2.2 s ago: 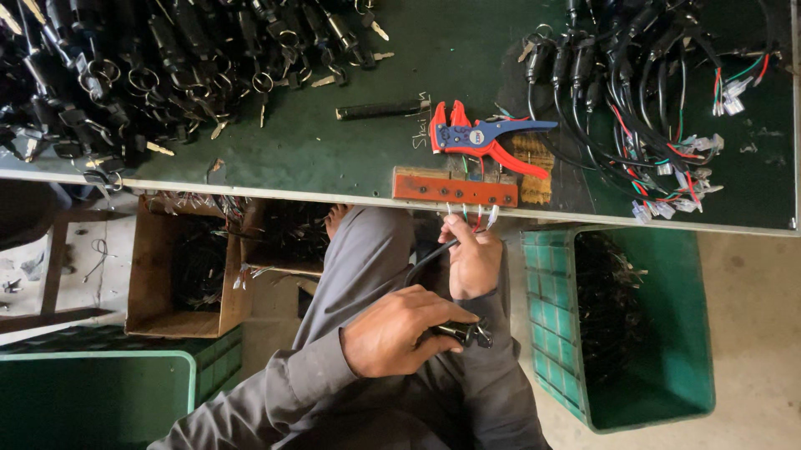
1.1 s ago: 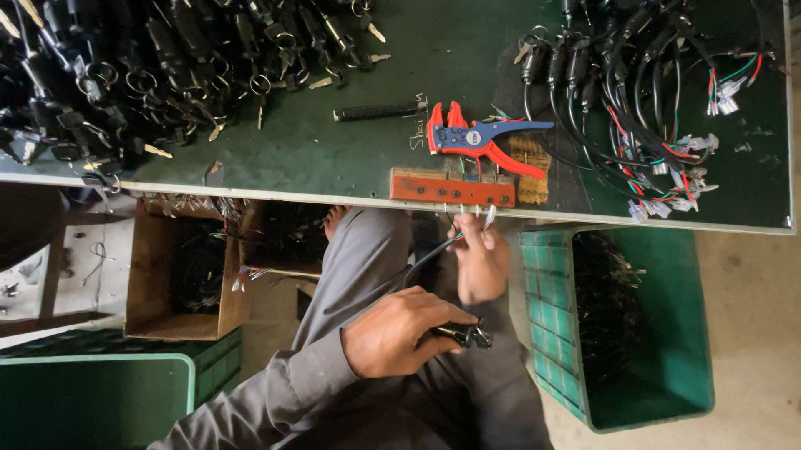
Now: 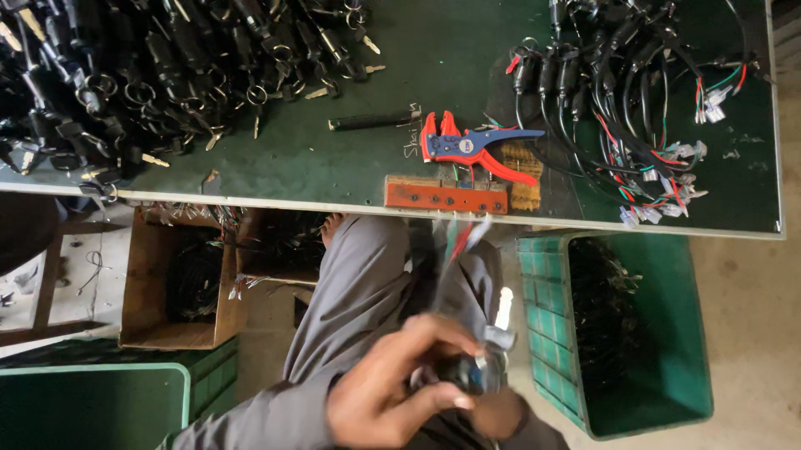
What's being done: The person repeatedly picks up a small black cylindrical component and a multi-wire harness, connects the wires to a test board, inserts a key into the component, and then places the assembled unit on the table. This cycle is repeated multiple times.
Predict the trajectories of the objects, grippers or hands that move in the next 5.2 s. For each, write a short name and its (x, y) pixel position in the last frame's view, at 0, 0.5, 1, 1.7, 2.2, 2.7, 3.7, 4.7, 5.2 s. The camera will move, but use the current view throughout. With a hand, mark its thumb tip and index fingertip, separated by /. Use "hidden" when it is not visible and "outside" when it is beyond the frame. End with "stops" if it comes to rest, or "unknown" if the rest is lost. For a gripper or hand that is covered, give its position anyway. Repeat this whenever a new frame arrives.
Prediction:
black ignition switch with wire harness: hidden hidden hidden (398, 287) (422, 307) (416, 312) (419, 301) (400, 255) (401, 244)
left hand: (466, 385)/(470, 333) (336, 159)/(345, 164) (211, 26)/outside (429, 298)/(427, 268) (455, 316)/(475, 297) (459, 320)/(456, 302) (461, 310)/(453, 303) (428, 242)/(429, 242) (426, 234)/(427, 236)
right hand: (460, 377)/(444, 336) (592, 200)/(595, 195) (465, 304)/(463, 300) (477, 305)/(454, 304) (451, 338)/(438, 344) (489, 321)/(480, 312) (468, 319)/(462, 308) (445, 237)/(452, 239) (449, 232)/(454, 234)

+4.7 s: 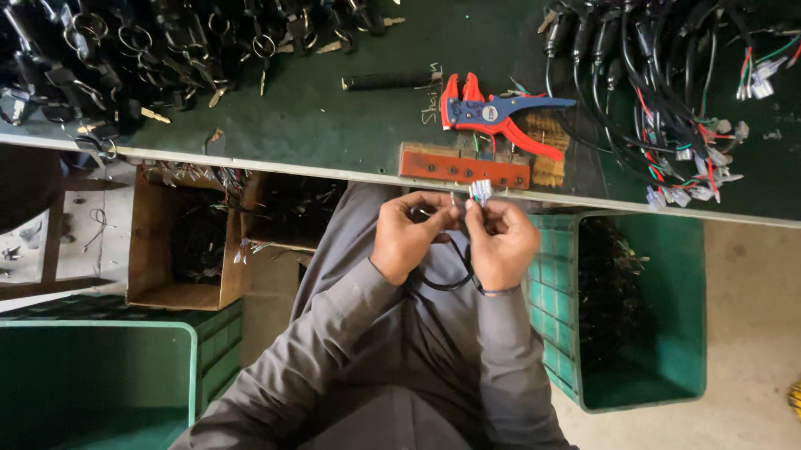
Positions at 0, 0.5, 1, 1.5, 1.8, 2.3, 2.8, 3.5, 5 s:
black ignition switch with wire harness: (422, 219) (423, 208) (434, 215) (434, 213) (433, 213) (434, 213) (436, 213) (470, 342) (448, 274)
left hand: (453, 206)/(454, 207) (451, 198)/(452, 200) (467, 202)/(467, 219) (468, 201)/(467, 216) (468, 200)/(466, 217) (469, 199)/(466, 217) (469, 198)/(463, 216) (486, 353)/(517, 319) (460, 292)/(479, 267)
right hand: (471, 202)/(478, 205) (476, 197)/(480, 199) (491, 204)/(495, 210) (487, 200)/(493, 204) (496, 208)/(496, 212) (505, 202)/(494, 203) (488, 202)/(483, 202) (477, 199)/(472, 200) (659, 299)/(628, 299)

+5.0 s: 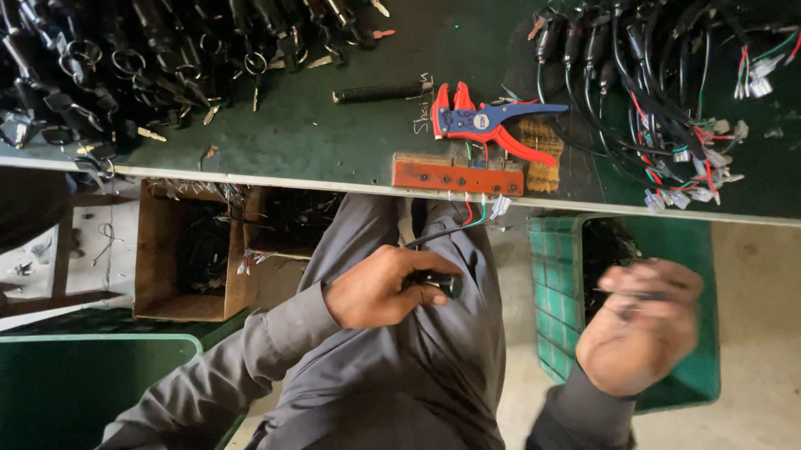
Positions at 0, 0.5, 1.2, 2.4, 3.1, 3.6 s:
black ignition switch with wire harness: (433, 281) (444, 281) (487, 344) hidden hidden hidden
black-headed keys on a ring: (645, 296) (498, 285) (518, 329) hidden hidden hidden
left hand: (445, 299)/(464, 273) (448, 298)/(471, 267) (486, 362)/(489, 309) unknown
right hand: (641, 302)/(612, 302) (502, 282)/(503, 282) (491, 321)/(485, 303) (430, 290)/(422, 284) (457, 302)/(441, 293) (477, 288)/(477, 270)

